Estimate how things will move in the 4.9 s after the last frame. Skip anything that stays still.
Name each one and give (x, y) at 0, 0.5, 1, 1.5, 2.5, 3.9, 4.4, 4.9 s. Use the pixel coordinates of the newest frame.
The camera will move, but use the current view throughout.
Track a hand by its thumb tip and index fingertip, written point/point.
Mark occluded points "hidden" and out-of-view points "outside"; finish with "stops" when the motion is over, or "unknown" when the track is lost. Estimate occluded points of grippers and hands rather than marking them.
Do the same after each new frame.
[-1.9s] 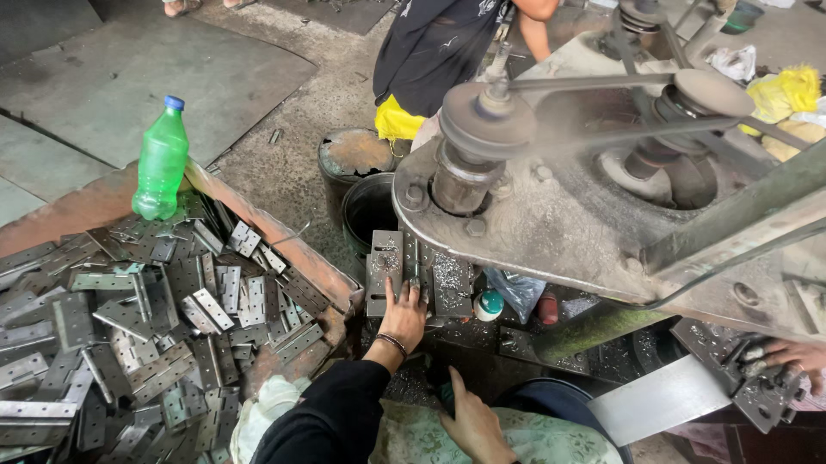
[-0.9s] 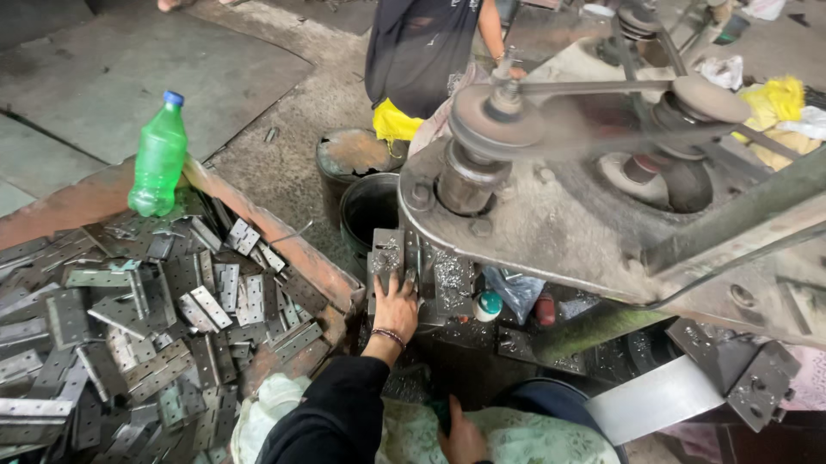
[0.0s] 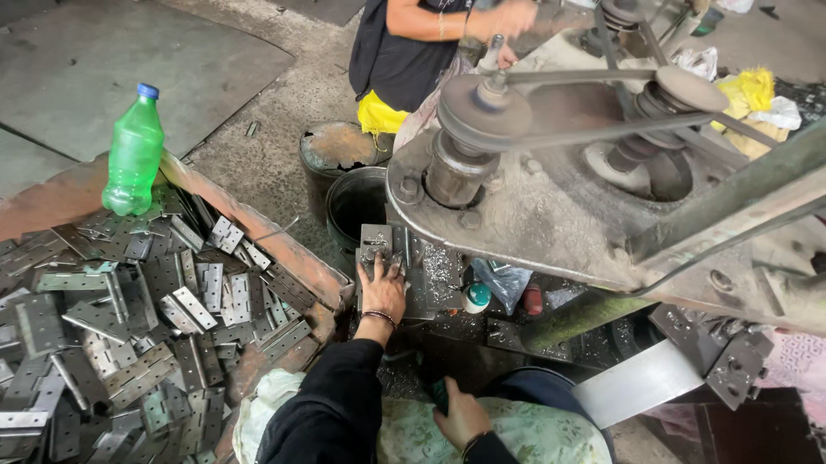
steel hinge: (405, 255) (404, 254) (412, 296) (408, 293) (407, 295) (404, 266) (402, 256) (403, 249)
left hand: (401, 286)/(400, 269) (401, 286)/(401, 269) (404, 335)/(405, 318) (402, 322)/(402, 306) (403, 302)/(402, 285) (406, 294)/(401, 287) (399, 284)/(396, 278) (403, 288)/(399, 277)
right hand: (436, 414)/(449, 378) (433, 417)/(448, 379) (440, 407)/(454, 373) (439, 410)/(454, 377) (415, 332)/(414, 304) (430, 420)/(446, 385) (429, 418)/(445, 382) (433, 411)/(448, 378)

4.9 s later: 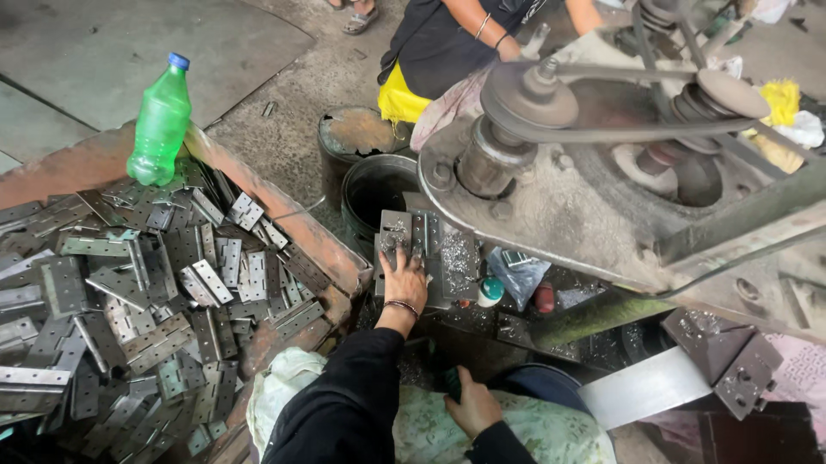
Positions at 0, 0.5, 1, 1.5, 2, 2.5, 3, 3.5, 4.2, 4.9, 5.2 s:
drill press lever with green grip: (452, 383) (437, 390) (441, 369) (439, 365) (440, 368) (447, 371) (453, 375) (452, 373) (448, 382) (451, 383) (444, 387)
steel hinge: (423, 242) (403, 247) hidden hidden hidden hidden hidden hidden hidden hidden hidden
steel hinge: hidden hidden hidden hidden (213, 336) (278, 302) (432, 274) (424, 244) stops
left hand: (422, 280)/(417, 269) (408, 280)/(400, 268) (207, 396)/(203, 389) (213, 404)/(203, 387) (244, 363)/(249, 361) (267, 321)/(281, 293) (435, 318)/(445, 302) (429, 301)/(427, 281) (421, 288)/(414, 280) (421, 267)/(415, 260) (421, 279)/(417, 267)
right hand: (445, 403)/(460, 371) (433, 402)/(448, 365) (442, 385)/(454, 354) (442, 384)/(454, 356) (441, 386)/(455, 355) (446, 389)/(459, 358) (445, 388)/(461, 355) (445, 391)/(462, 359) (445, 401)/(460, 370) (445, 396)/(460, 366) (438, 402)/(454, 372)

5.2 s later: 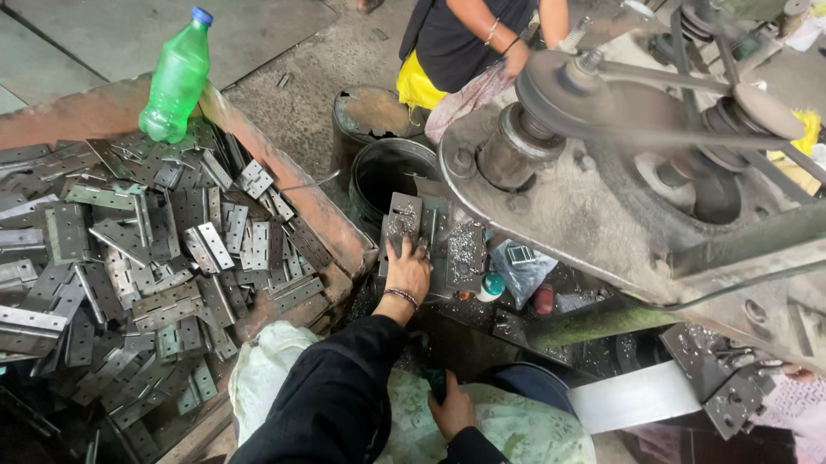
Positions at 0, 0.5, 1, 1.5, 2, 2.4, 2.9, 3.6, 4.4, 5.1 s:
drill press lever with green grip: (436, 383) (437, 382) (448, 371) (446, 371) (467, 395) (450, 392) (431, 389) (438, 383) (437, 383) (446, 356)
steel hinge: (432, 232) (435, 224) (432, 257) (430, 270) (469, 273) (435, 278) (428, 256) (427, 244) (432, 225) hidden
left hand: (426, 272)/(423, 259) (428, 259)/(425, 247) (423, 292)/(418, 282) (424, 299)/(429, 282) (442, 274)/(439, 259) (430, 302)/(423, 285) (429, 288)/(421, 278) (423, 268)/(418, 260) (430, 264)/(422, 255) (287, 258)/(282, 243)
right hand: (428, 397)/(447, 368) (427, 392)/(448, 364) (442, 386)/(459, 359) (438, 379)/(459, 357) (485, 297)/(494, 289) (441, 312)/(442, 288) (426, 401)/(447, 368) (433, 397)/(450, 365) (432, 395)/(452, 366) (444, 372)/(461, 342)

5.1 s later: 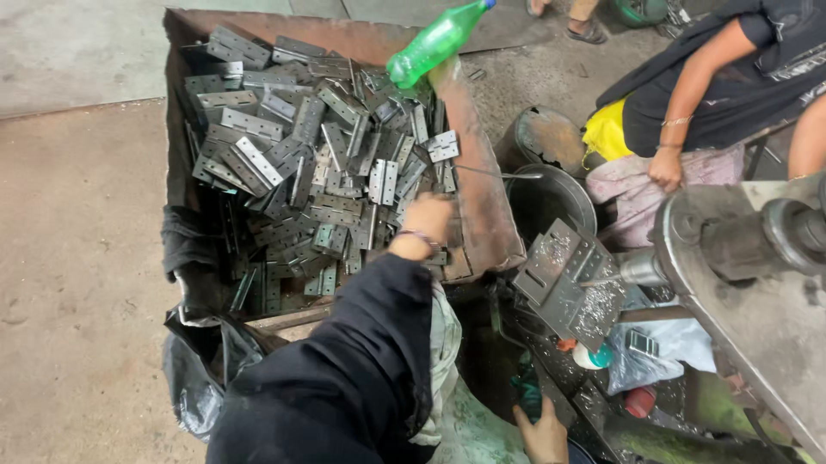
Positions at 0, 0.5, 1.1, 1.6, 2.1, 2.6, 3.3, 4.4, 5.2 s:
drill press lever with green grip: (528, 393) (529, 397) (525, 399) (531, 400) (528, 398) (500, 407) (503, 400) (502, 402) (525, 399)
steel hinge: hidden hidden (494, 226) (578, 289) (578, 275) (582, 272) (589, 259) (582, 271) (557, 308)
left hand: (451, 225)/(454, 211) (334, 215)/(331, 198) (472, 241)/(499, 227) (549, 346)/(569, 343) (546, 326)/(549, 319) (552, 322)/(557, 313) (557, 302)/(555, 289) (561, 294)/(564, 281) (530, 330)/(540, 315)
right hand: (516, 405)/(543, 390) (513, 408)/(540, 393) (509, 410)/(533, 397) (512, 409)/(539, 393) (511, 406)/(539, 394) (485, 412)/(516, 399) (484, 406)/(517, 393) (490, 407)/(520, 396) (509, 406)/(539, 395)

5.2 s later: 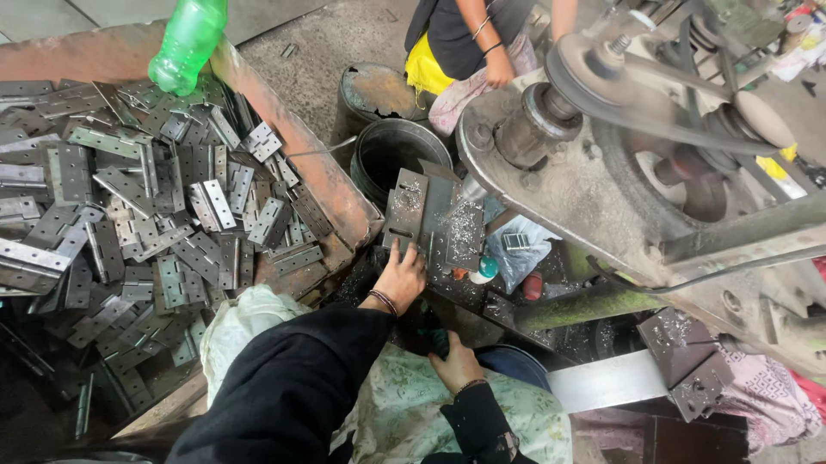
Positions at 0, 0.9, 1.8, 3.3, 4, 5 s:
drill press lever with green grip: (438, 342) hidden (424, 356) (434, 343) (433, 332) (436, 330)
steel hinge: (427, 251) (441, 258) (431, 230) (437, 204) (401, 199) hidden
left hand: (414, 282)/(418, 264) (410, 242)/(416, 213) (429, 253)/(424, 241) (432, 245)/(425, 233) (397, 223)/(398, 210) (236, 269)/(208, 246)
right hand: (430, 354)/(451, 330) (448, 283)/(455, 268) (420, 369)/(439, 342) (430, 356)/(449, 333) (428, 351)/(447, 330) (429, 347)/(445, 323)

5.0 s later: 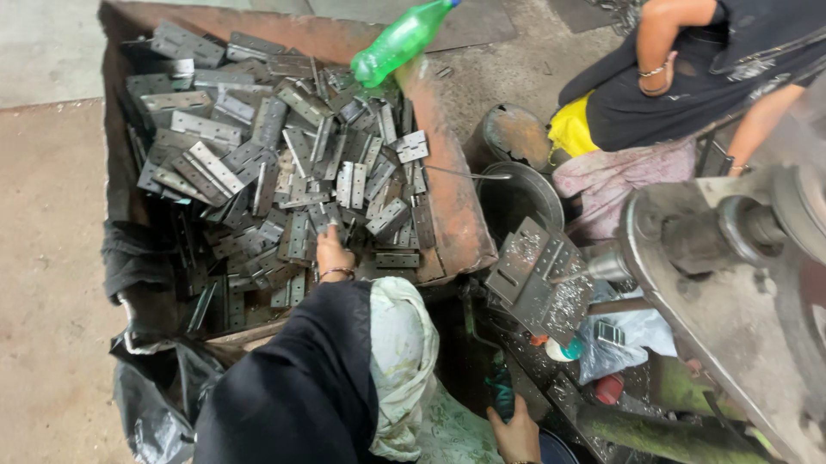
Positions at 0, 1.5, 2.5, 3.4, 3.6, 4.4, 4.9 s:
drill press lever with green grip: (502, 394) (477, 410) (493, 403) (474, 407) (478, 406) (498, 405) (501, 404)
steel hinge: (325, 219) (557, 270) (562, 254) (557, 266) (560, 264) (557, 269) (538, 302)
left hand: (347, 249)/(335, 219) (529, 318)/(527, 302) (536, 295)/(533, 281) (538, 296)/(538, 281) (540, 293)/(543, 277) (542, 294)/(538, 279) (515, 333)/(513, 321)
right hand: (489, 408)/(513, 391) (469, 416)/(497, 403) (480, 415)/(507, 400) (468, 408)/(498, 394) (470, 411)/(499, 399) (485, 416)/(515, 401) (490, 414)/(520, 394)

